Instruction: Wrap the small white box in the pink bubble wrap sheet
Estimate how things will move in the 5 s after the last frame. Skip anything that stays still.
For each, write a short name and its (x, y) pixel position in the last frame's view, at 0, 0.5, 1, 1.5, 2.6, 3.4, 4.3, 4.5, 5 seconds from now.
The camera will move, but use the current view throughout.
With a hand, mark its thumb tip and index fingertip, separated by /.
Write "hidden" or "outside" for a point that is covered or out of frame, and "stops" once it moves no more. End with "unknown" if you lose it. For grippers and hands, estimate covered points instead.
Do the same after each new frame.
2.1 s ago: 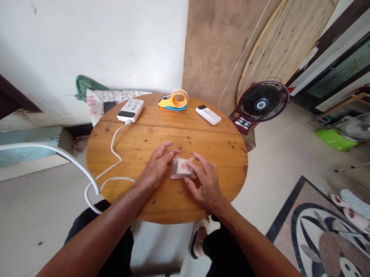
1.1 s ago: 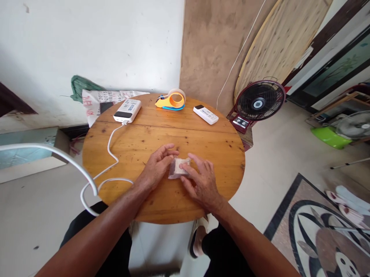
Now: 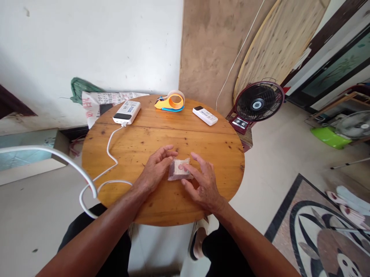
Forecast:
left hand: (176, 157)/(174, 147) (177, 156)/(174, 147) (178, 155)/(175, 148) (177, 156)/(174, 148) (179, 160)/(174, 146) stops
right hand: (186, 179)/(183, 166) (185, 180)/(183, 165) (189, 179)/(195, 155) (184, 180)/(193, 150) (182, 177)/(191, 144) (182, 178)/(190, 145) (183, 176)/(190, 147) stops

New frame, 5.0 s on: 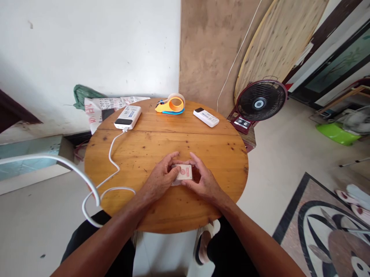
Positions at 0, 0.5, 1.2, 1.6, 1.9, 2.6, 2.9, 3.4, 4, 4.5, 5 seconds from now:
left hand: (183, 167)/(180, 154) (183, 167)/(181, 155) (182, 167)/(181, 157) (182, 167)/(185, 159) (182, 168)/(187, 164) (181, 167)/(186, 165) (181, 167)/(184, 162) (182, 166)/(181, 155) (179, 163)/(177, 152) stops
right hand: (183, 182)/(190, 153) (184, 181)/(189, 154) (184, 182)/(189, 154) (184, 182)/(188, 157) (184, 182)/(184, 163) (184, 181)/(183, 173) (185, 181)/(186, 170) (185, 179)/(180, 170) (185, 182)/(187, 157) stops

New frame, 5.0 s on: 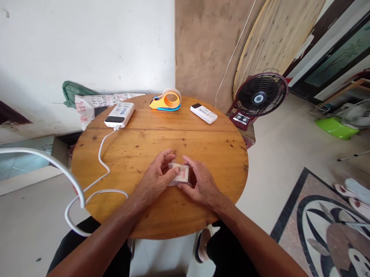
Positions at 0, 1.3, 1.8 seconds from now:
left hand: (179, 168)/(173, 151) (171, 161)/(167, 150) (170, 161)/(168, 151)
right hand: (180, 184)/(183, 158) (182, 185)/(181, 169) (183, 184)/(185, 162)

